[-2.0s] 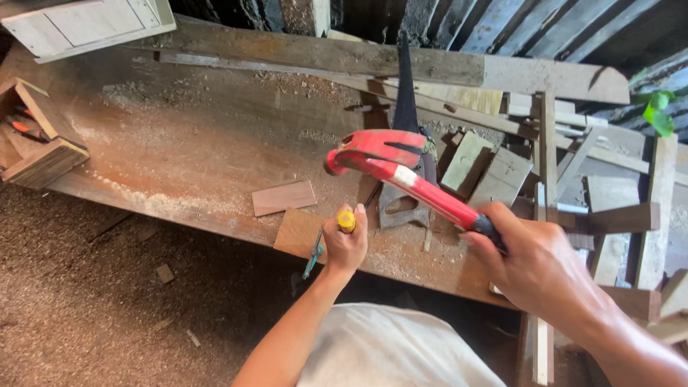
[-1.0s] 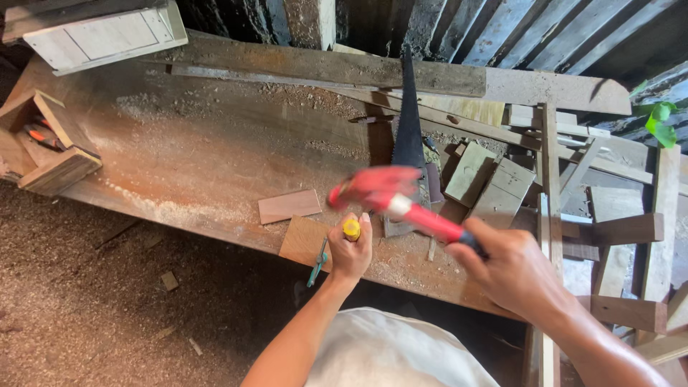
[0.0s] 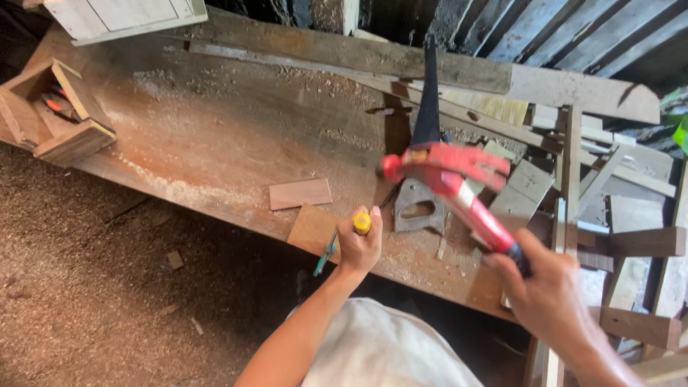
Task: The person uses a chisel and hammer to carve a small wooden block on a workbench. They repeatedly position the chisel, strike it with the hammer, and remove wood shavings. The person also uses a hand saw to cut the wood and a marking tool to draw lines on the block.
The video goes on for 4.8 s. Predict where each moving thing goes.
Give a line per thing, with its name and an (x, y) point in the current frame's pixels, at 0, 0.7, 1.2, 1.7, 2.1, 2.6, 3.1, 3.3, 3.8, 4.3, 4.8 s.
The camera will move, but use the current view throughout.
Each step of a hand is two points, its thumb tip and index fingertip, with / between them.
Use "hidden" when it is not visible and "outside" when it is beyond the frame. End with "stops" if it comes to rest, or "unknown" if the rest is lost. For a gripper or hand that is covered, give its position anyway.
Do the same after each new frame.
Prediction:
red claw hammer: (462, 199) (430, 216) (424, 240) (428, 252) (437, 242) (439, 226) (446, 235) (430, 228) (434, 213) (439, 220) (451, 219)
yellow-handled chisel: (361, 224) (362, 228) (366, 229) (368, 235) (367, 232) (356, 225) (361, 223) (361, 224) (356, 193) (395, 194) (403, 192)
left hand: (378, 208)/(367, 227) (380, 213)/(368, 233) (381, 220)/(378, 233) (385, 223)/(386, 225) (383, 219)/(380, 230) (371, 211)/(364, 229) (376, 210)/(366, 228) (378, 212)/(364, 232) (375, 178)/(364, 200) (416, 190)/(402, 204) (423, 190)/(410, 206)
right hand: (481, 248)/(497, 249) (455, 262)/(469, 248) (468, 285)/(486, 264) (455, 294)/(472, 270) (459, 285)/(472, 277) (470, 277)/(482, 269) (466, 282)/(473, 274) (454, 272)/(468, 268) (440, 259)/(442, 269) (440, 260)/(437, 273) (450, 259)/(444, 275)

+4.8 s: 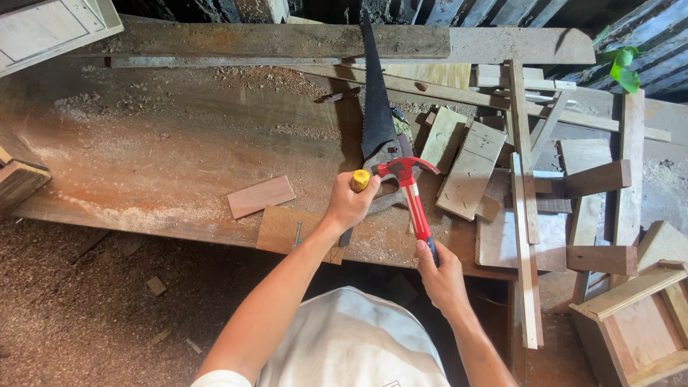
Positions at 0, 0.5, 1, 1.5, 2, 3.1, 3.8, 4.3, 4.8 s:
red claw hammer: (413, 201) (455, 176) (435, 162) (426, 165) (418, 171) (419, 173) (426, 165) (418, 172) (449, 154)
yellow-handled chisel: (359, 184) (370, 176) (370, 174) (372, 175) (374, 174) (367, 173) stops
left hand: (378, 178)/(369, 196) (384, 174)/(379, 187) (383, 171)/(378, 184) (383, 171)/(380, 180) (383, 170)/(378, 179) (378, 171)/(376, 176) (376, 170)/(375, 172) (378, 169)/(373, 177) (375, 169)/(372, 176)
right hand: (418, 242)/(416, 258) (461, 222)/(461, 238) (458, 212)/(468, 216) (450, 213)/(457, 216) (438, 214)/(445, 215) (445, 218)/(453, 223) (447, 208)/(452, 209) (441, 212)/(452, 219) (456, 197)/(460, 209)

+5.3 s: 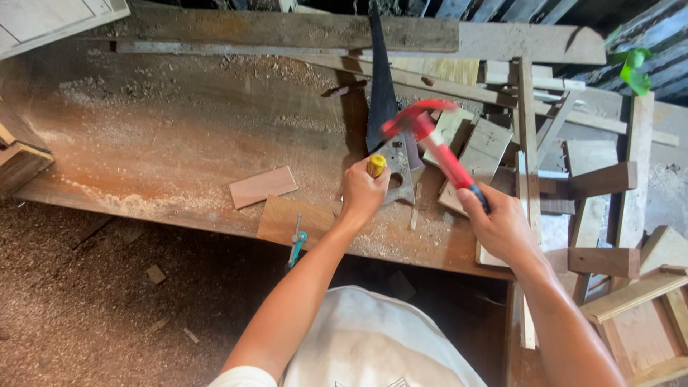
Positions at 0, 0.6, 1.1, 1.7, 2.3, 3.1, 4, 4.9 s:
red claw hammer: (441, 151) (447, 160) (455, 152) (419, 183) (333, 195) (308, 189) stops
yellow-handled chisel: (375, 168) (376, 169) (380, 174) (320, 165) (249, 187) (242, 177) stops
teal C-clamp: (298, 244) (298, 244) (298, 244) (298, 244) (298, 244) (300, 239) (281, 245) (290, 243)
left hand: (386, 163)/(380, 171) (387, 166)/(381, 173) (392, 171)/(386, 177) (341, 148)/(335, 171) (210, 190)/(231, 186) (286, 263)/(288, 213) (290, 257)/(293, 210) (294, 262)/(292, 223)
right hand: (463, 192)/(466, 194) (472, 199)/(479, 192) (478, 194)/(485, 202) (426, 225)/(428, 234) (358, 228)/(367, 215) (265, 225)/(280, 223) (258, 231)/(270, 223) (301, 262)/(318, 211)

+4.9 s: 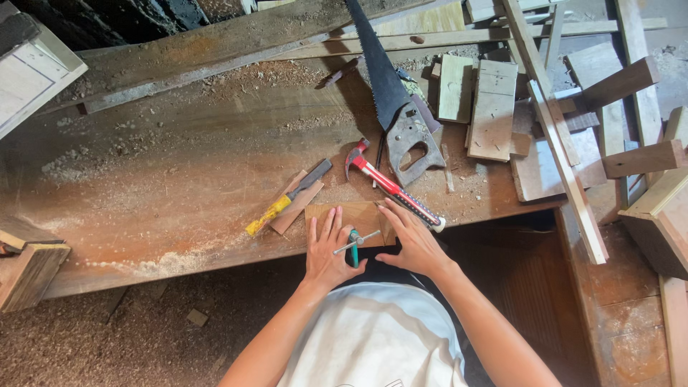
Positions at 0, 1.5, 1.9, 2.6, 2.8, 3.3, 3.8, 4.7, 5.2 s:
left hand: (364, 262)/(351, 225) (364, 261)/(349, 225) (365, 259)/(351, 222) (368, 261)/(353, 217) (369, 263)/(353, 217) (370, 262)/(349, 215) (397, 230)/(346, 226) (391, 226)/(363, 243) (392, 226)/(353, 246)
right hand: (378, 259)/(381, 204) (351, 257)/(334, 222) (333, 256)/(338, 252) (335, 247)/(333, 253) (333, 242)/(328, 245) (344, 230)/(331, 234) (354, 221)/(333, 231) (345, 242)/(348, 235) (330, 231)/(351, 241)

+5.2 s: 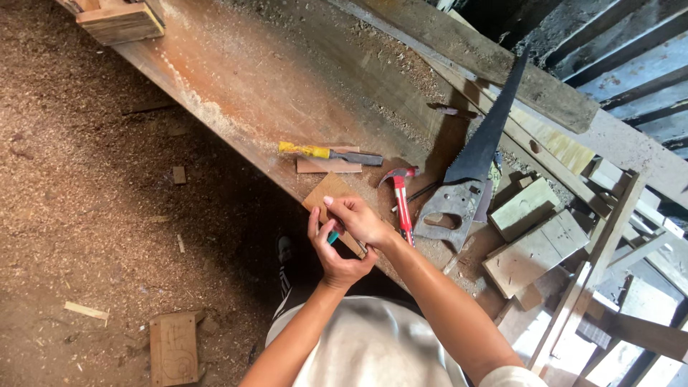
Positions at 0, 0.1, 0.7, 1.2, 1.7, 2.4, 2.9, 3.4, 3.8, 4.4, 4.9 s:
teal C-clamp: (333, 235) (333, 235) (334, 230) (333, 233) (335, 235) (348, 231) (348, 231) (347, 229) (342, 227) (343, 225) (342, 221)
left hand: (372, 242)/(331, 223) (372, 241)/(339, 219) (344, 236)/(324, 227) (345, 225)/(333, 226) (344, 218)/(336, 229) (356, 232)/(349, 217) (356, 229)/(351, 218) (350, 229)/(347, 213) (347, 226)/(344, 206) stops
right hand: (328, 200)/(334, 223) (328, 201)/(336, 224) (345, 216)/(340, 213) (371, 258)/(341, 221) (373, 250)/(351, 223) (371, 247)/(356, 222) (367, 248)/(365, 217) (358, 249)/(361, 219) (347, 246)/(352, 216) (342, 236)/(359, 217) (342, 232)/(355, 198)

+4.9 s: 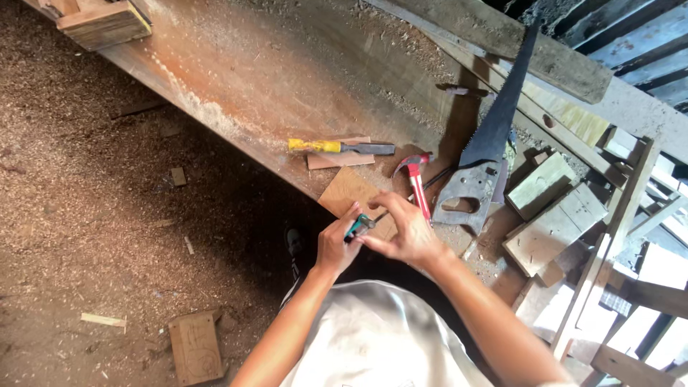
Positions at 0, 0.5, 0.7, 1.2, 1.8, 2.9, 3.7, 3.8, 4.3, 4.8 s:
teal C-clamp: (359, 226) (343, 229) (337, 232) (331, 241) (326, 239) (330, 246) (328, 250) (326, 248) (324, 243) (339, 234)
left hand: (361, 232)/(357, 209) (356, 232)/(356, 212) (351, 236)/(354, 213) (347, 232)/(354, 212) (334, 244)/(332, 234) (342, 242)/(343, 238) (341, 247)/(345, 240) (339, 248)/(346, 242) (338, 248)/(346, 242) (328, 249)/(331, 225)
right hand: (363, 240)/(374, 203) (332, 259)/(340, 211) (330, 259)/(337, 219) (322, 262)/(338, 250) (326, 264)/(346, 245) (328, 264)/(338, 247) (325, 261)/(338, 245) (323, 258)/(337, 243) (317, 247)/(333, 237) (360, 240)/(380, 227)

